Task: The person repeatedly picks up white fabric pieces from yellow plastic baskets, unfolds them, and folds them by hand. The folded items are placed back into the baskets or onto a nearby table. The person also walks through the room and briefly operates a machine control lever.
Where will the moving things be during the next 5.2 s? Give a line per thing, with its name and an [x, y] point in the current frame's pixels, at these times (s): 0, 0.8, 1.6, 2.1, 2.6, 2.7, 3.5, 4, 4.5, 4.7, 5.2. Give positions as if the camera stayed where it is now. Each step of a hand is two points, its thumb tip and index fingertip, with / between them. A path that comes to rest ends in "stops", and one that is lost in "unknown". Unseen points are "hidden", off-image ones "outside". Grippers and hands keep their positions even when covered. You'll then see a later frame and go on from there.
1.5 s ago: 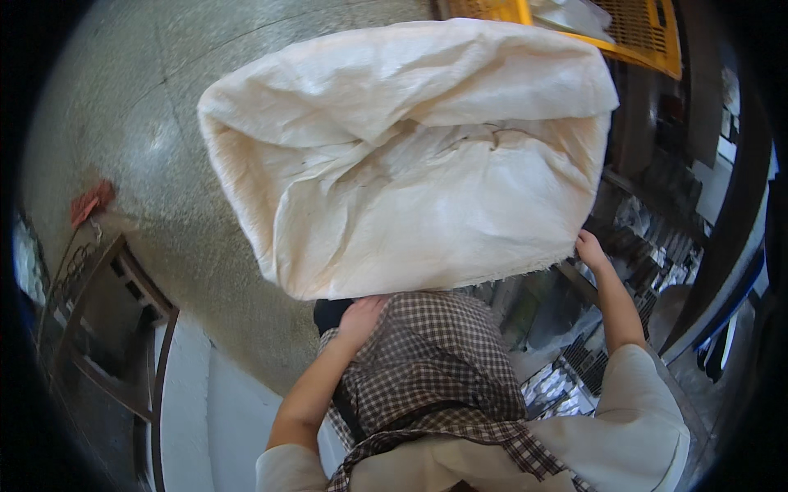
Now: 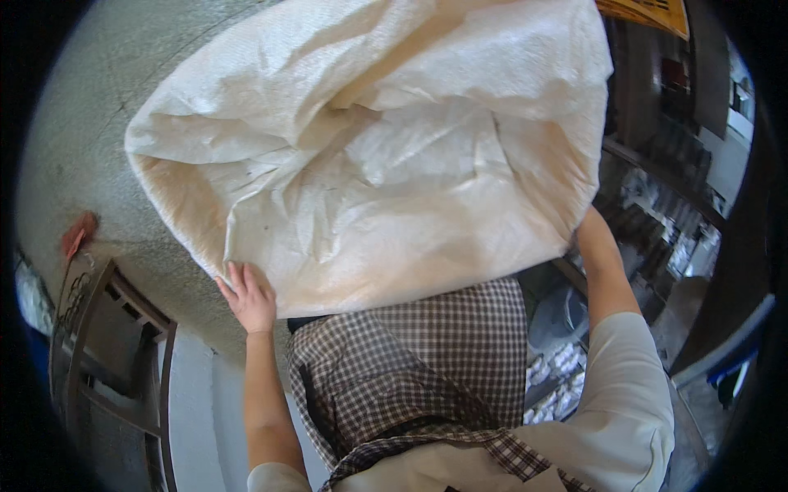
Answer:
yellow plastic basket: [382, 166] [369, 153] [525, 141] [573, 127] [601, 104] stops
white woven sack: [382, 160] [368, 146] [527, 141] [590, 127] [629, 109] stops
white woven sack: outside outside outside outside outside outside outside [317, 4] outside outside outside
left hand: [258, 286]/[244, 265] [227, 158]/[225, 130] [406, 222]/[405, 195] [490, 224]/[469, 190] [129, 211]/[129, 207] [118, 208]/[117, 203] outside outside unknown
right hand: [552, 173]/[552, 165] [500, 90]/[496, 53] [687, 137]/[698, 142] [489, 106]/[508, 86] outside outside outside outside outside outside outside

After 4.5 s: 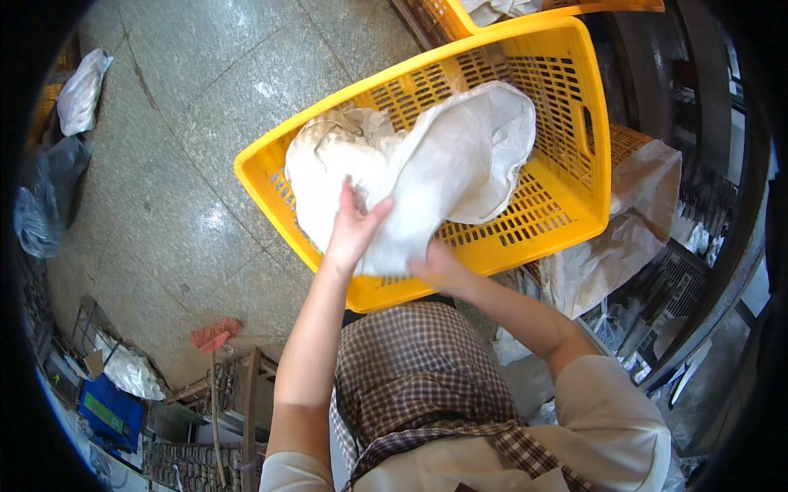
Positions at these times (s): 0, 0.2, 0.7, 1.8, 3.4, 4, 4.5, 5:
yellow plastic basket: [437, 166] [449, 163] [449, 163] [434, 176] [392, 196] [410, 179] [433, 178] [400, 179]
white woven sack: [412, 172] [420, 178] [393, 225] [377, 127] [404, 190] [406, 177] [419, 176] [400, 174]
left hand: [390, 213]/[358, 185] [408, 267]/[407, 237] [321, 332]/[311, 305] [172, 177]/[180, 175] [324, 292]/[318, 278] [270, 266]/[259, 260] stops
right hand: [418, 257]/[410, 237] [490, 234]/[489, 218] [533, 150]/[527, 141] [563, 8]/[552, 13] [591, 258]/[587, 245] [585, 248]/[579, 239] [564, 210]/[555, 194] [553, 165]/[554, 151]

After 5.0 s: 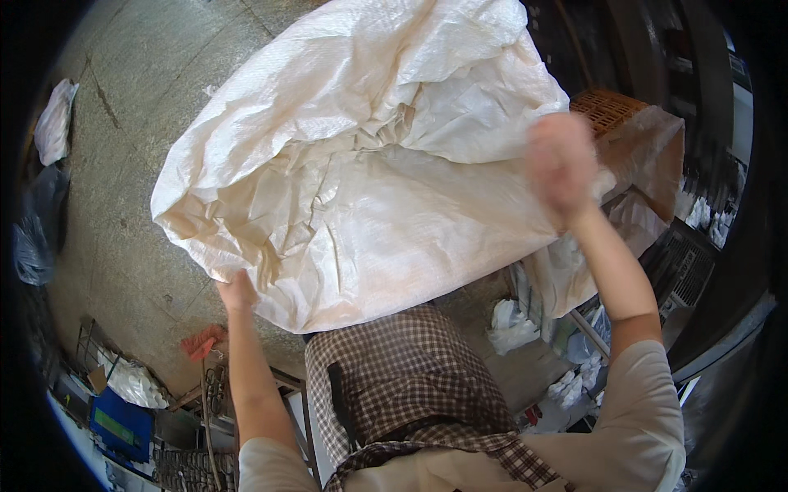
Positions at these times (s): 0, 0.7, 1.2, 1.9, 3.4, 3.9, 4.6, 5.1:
yellow plastic basket: [363, 172] [374, 164] [395, 161] [504, 113] [398, 3] stops
white woven sack: [363, 166] [373, 163] [396, 161] [517, 107] [492, 41] stops
frayed off-white woven sack: outside outside outside outside hidden [184, 22] [82, 116] [145, 62]
left hand: [237, 270]/[227, 266] [286, 185]/[269, 159] [248, 274]/[241, 258] [472, 161]/[450, 140] [178, 56]/[181, 55] [118, 118]/[122, 120] [117, 122]/[101, 103] [164, 178]/[148, 140]
right hand: [531, 149]/[531, 132] [468, 172]/[466, 153] [549, 112]/[556, 103] [513, 22]/outside outside outside [101, 191]/[138, 149] outside

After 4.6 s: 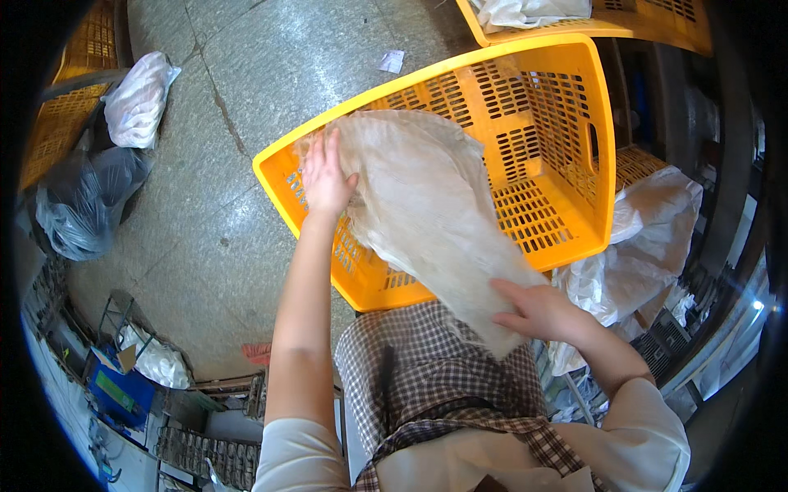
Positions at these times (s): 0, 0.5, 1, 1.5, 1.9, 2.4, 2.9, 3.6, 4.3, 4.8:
yellow plastic basket: [449, 172] [449, 172] [449, 172] [449, 172] [449, 191] [445, 201] [446, 192] [444, 194] [446, 195] [447, 185]
frayed off-white woven sack: [425, 215] [484, 203] [477, 199] [446, 138] [437, 127] [427, 126] [433, 150] [440, 183] [443, 190] [447, 185]
left hand: [353, 174]/[333, 139] [384, 244]/[364, 196] [355, 264]/[358, 253] [213, 191]/[219, 184] [236, 176]/[261, 173] [269, 221]/[252, 218] [304, 318]/[307, 303] [357, 310]/[348, 305] [362, 310]/[358, 301] [311, 282]/[311, 275]
right hand: [501, 319]/[504, 290] [610, 293]/[609, 289] [655, 228]/[656, 211] [620, 45]/[613, 36] [585, 52]/[573, 59] [617, 67]/[618, 57] [592, 187]/[585, 169] [609, 235]/[611, 226] [614, 253]/[613, 235] [601, 232]/[598, 219]

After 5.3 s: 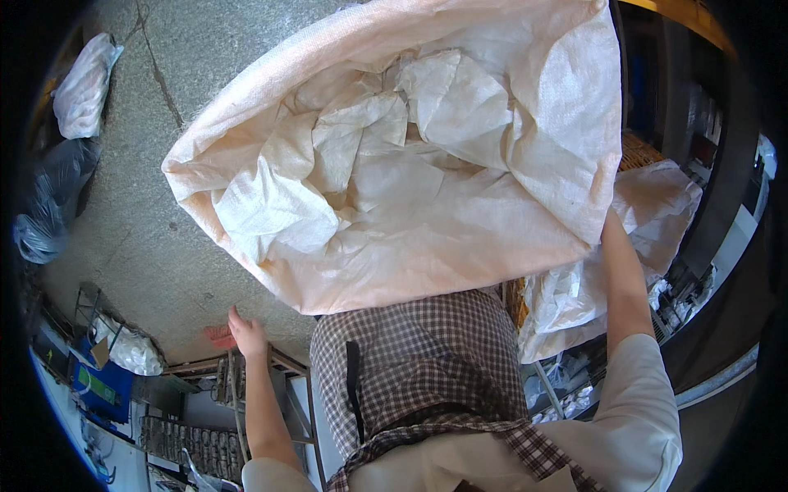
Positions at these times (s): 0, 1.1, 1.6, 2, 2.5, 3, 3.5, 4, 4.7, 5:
yellow plastic basket: [406, 160] [425, 145] [613, 117] [620, 116] [637, 128] stops
frayed off-white woven sack: [406, 160] [428, 145] [615, 117] [633, 114] [660, 91] stops
yellow plastic basket: [683, 15] [683, 15] [683, 15] [683, 15] outside outside outside outside outside outside
left hand: [254, 314]/[235, 302] [257, 240]/[251, 223] [482, 162]/[472, 133] [519, 180]/[484, 130] [169, 244]/[173, 244] [197, 188]/[199, 186] [181, 78]/[186, 74] outside unknown
right hand: [586, 169]/[588, 157] [597, 130]/[607, 123] [721, 80]/[735, 84] [501, 100]/[516, 78] outside outside outside unknown

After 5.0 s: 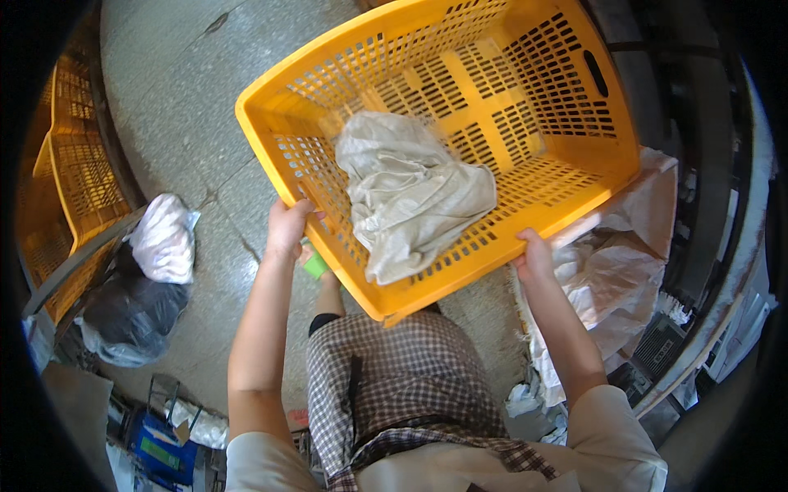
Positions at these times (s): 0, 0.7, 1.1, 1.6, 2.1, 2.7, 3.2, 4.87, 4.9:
yellow plastic basket: [443, 148] [394, 176] [389, 169] [389, 169] [371, 161] [363, 167] stops
crumpled off-white woven sack: [409, 194] [365, 202] [365, 206] [401, 215] [378, 165] [412, 210] [399, 226] [481, 151] [482, 148]
left hand: [312, 202]/[311, 194] [257, 237]/[244, 226] [320, 250]/[309, 222] [360, 298]/[369, 282] [260, 232]/[262, 228] [372, 286]/[369, 255] [385, 365]/[387, 342] [339, 228]/[313, 214] [331, 229]/[310, 215]
right hand: [517, 234]/[519, 220] [392, 201]/[412, 190] [335, 318]/[325, 295] [427, 138]/[412, 147] [409, 232]/[393, 222] [425, 310]/[442, 283] [411, 214]/[414, 194] [600, 198]/[584, 167] [594, 183]/[588, 153]

